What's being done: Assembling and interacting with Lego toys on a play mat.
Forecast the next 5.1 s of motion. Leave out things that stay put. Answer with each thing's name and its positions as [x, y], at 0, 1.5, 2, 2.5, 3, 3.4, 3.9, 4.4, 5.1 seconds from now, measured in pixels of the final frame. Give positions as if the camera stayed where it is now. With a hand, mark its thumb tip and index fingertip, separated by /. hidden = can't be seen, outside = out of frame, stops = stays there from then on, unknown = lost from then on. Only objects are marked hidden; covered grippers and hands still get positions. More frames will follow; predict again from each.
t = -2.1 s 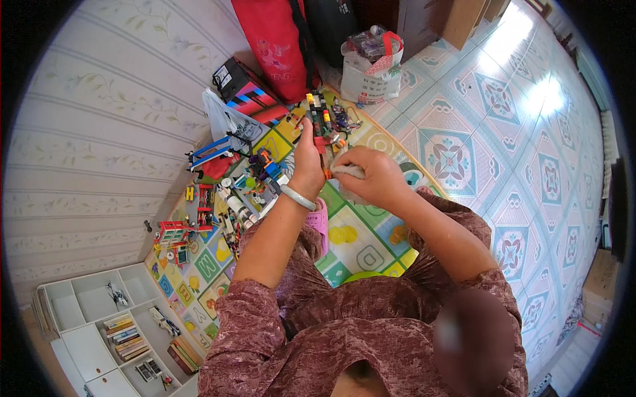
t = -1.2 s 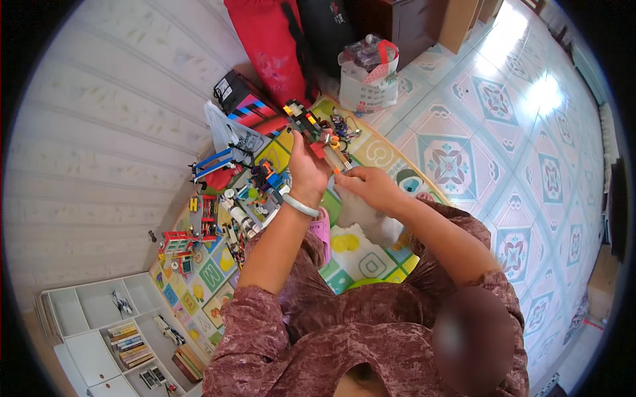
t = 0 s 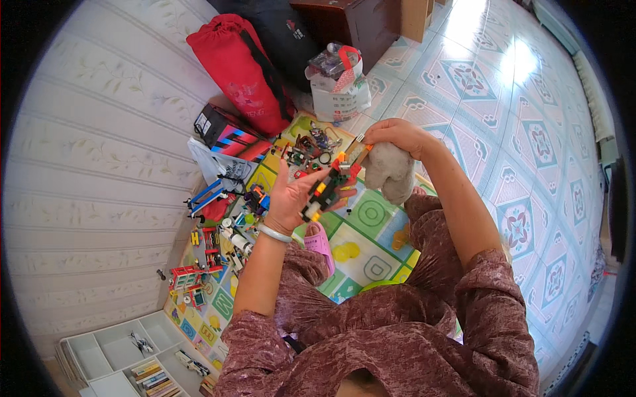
black multicolored Lego model: [334, 181] [318, 175] [318, 173] [317, 172] [315, 172] [317, 174] stops
grey cleaning cloth: [390, 171] [356, 162] [352, 157] [353, 173] [341, 152] [334, 155] [337, 156] [342, 160] [339, 169]
left hand: [280, 156]/[339, 165] [300, 153]/[327, 164] [297, 151]/[326, 161] [296, 151]/[325, 162] [295, 150]/[324, 163] [297, 151]/[326, 163] [299, 150]/[328, 163] [294, 149]/[325, 161] [300, 151]/[329, 161]
right hand: [367, 139]/[363, 142] [355, 129]/[352, 129] [343, 142]/[341, 135] [344, 147]/[341, 139] [349, 153]/[343, 146] [335, 165]/[332, 159] [335, 170]/[332, 160] [343, 158]/[343, 152] [338, 169]/[336, 161]

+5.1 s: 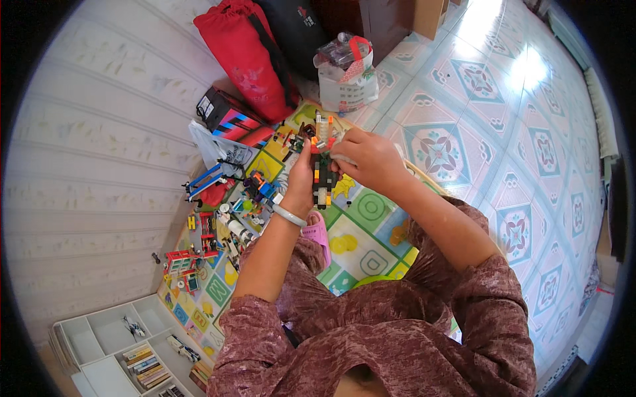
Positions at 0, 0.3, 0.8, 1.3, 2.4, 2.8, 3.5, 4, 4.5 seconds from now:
grey cleaning cloth: [343, 160] [364, 179] [369, 186] [370, 187] [355, 140] [362, 174] [349, 152] [357, 158] [352, 145]
right hand: [341, 160]/[340, 152] [341, 155]/[338, 140] [337, 161]/[338, 140] [336, 158]/[340, 136] [352, 142]/[352, 136] [347, 149]/[347, 143] [344, 151]/[343, 143] [348, 144]/[347, 138] [349, 145]/[348, 140]

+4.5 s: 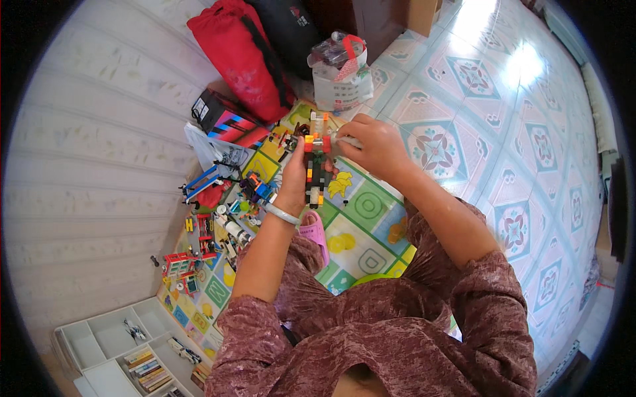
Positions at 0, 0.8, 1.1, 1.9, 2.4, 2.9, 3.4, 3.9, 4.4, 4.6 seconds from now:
black multicolored Lego model: [317, 160] [313, 159] [317, 161] [301, 152] [300, 153] [307, 153] [308, 153] [313, 153] [318, 154] [319, 155]
grey cleaning cloth: [348, 144] [345, 149] [361, 178] [349, 193] [354, 201] [334, 170] [346, 176] [349, 193] [333, 170] [347, 194]
left hand: [297, 136]/[327, 152] [293, 136]/[323, 146] [297, 137]/[326, 148] [279, 134]/[305, 135] [277, 134]/[303, 136] [284, 133]/[310, 136] [283, 133]/[308, 135] [292, 132]/[317, 131] [300, 134]/[323, 133] [303, 134]/[323, 133]
right hand: [345, 144]/[344, 138] [346, 143]/[346, 136] [337, 151]/[337, 144] [329, 170]/[330, 166] [330, 176]/[330, 171] [327, 172]/[328, 164] [334, 165]/[335, 157] [327, 164]/[329, 157] [329, 172]/[329, 166] [330, 176]/[329, 168]

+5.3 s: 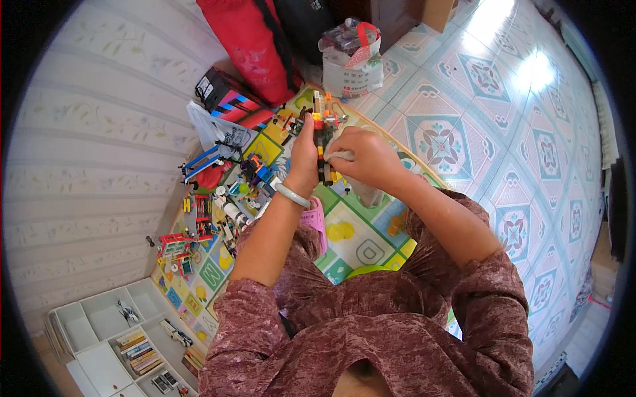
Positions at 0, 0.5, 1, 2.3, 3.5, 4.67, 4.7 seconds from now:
black multicolored Lego model: [324, 138] [321, 132] [332, 137] [311, 131] [327, 135] [335, 137] [336, 137]
grey cleaning cloth: [365, 190] [331, 153] [340, 171] [366, 167] [361, 193] [354, 179] [358, 181]
left hand: [307, 115]/[331, 118] [303, 113]/[327, 120] [314, 114]/[335, 122] [287, 109]/[315, 116] [310, 112]/[333, 119] [320, 116]/[341, 120] [320, 116]/[341, 121]
right hand: [336, 162]/[334, 154] [337, 174]/[335, 169] [341, 178]/[341, 174] [365, 127]/[353, 127] [341, 174]/[339, 169] [341, 160]/[342, 154] [342, 161]/[342, 154]

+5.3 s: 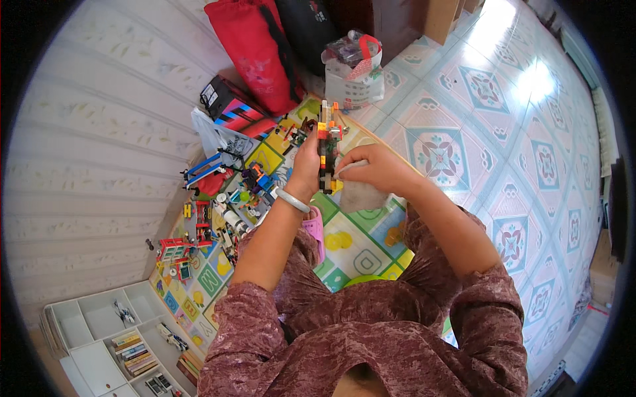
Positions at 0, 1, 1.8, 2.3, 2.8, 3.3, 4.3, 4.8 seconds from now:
black multicolored Lego model: [328, 148] [298, 147] [335, 182] [240, 137] [232, 143] [278, 174] [300, 173] [300, 175]
grey cleaning cloth: [362, 195] [378, 180] [386, 178] [398, 159] [384, 163] [380, 174] [369, 188] [368, 189]
left hand: [314, 127]/[334, 133] [287, 132]/[316, 117] [320, 166]/[336, 169] [226, 132]/[242, 119] [225, 138]/[235, 130] [272, 168]/[278, 166] [298, 172]/[300, 172] [300, 180]/[292, 174]
right hand: [344, 175]/[343, 171] [360, 149]/[360, 147] [364, 146]/[362, 139] [383, 128]/[386, 123] [376, 134]/[378, 131] [380, 160]/[383, 154] [384, 184]/[383, 175] [384, 184]/[382, 175]

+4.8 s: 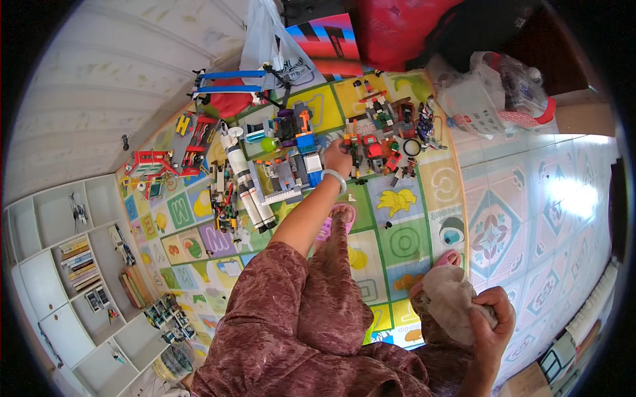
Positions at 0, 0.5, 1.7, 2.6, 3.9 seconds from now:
grey cleaning cloth: [452, 302] [448, 299] [451, 298] [444, 318] [505, 303]
blue Lego truck with orange crane: [304, 130] [304, 130] [331, 125] [337, 153] [499, 299]
left hand: [347, 155]/[341, 141] [345, 152]/[337, 147] [324, 116]/[318, 124] [323, 133]/[353, 139] [506, 260]/[505, 249]
right hand: [471, 317]/[477, 306] [469, 313]/[475, 303] [469, 313]/[475, 302] [451, 314]/[459, 304] [540, 277]/[529, 264]

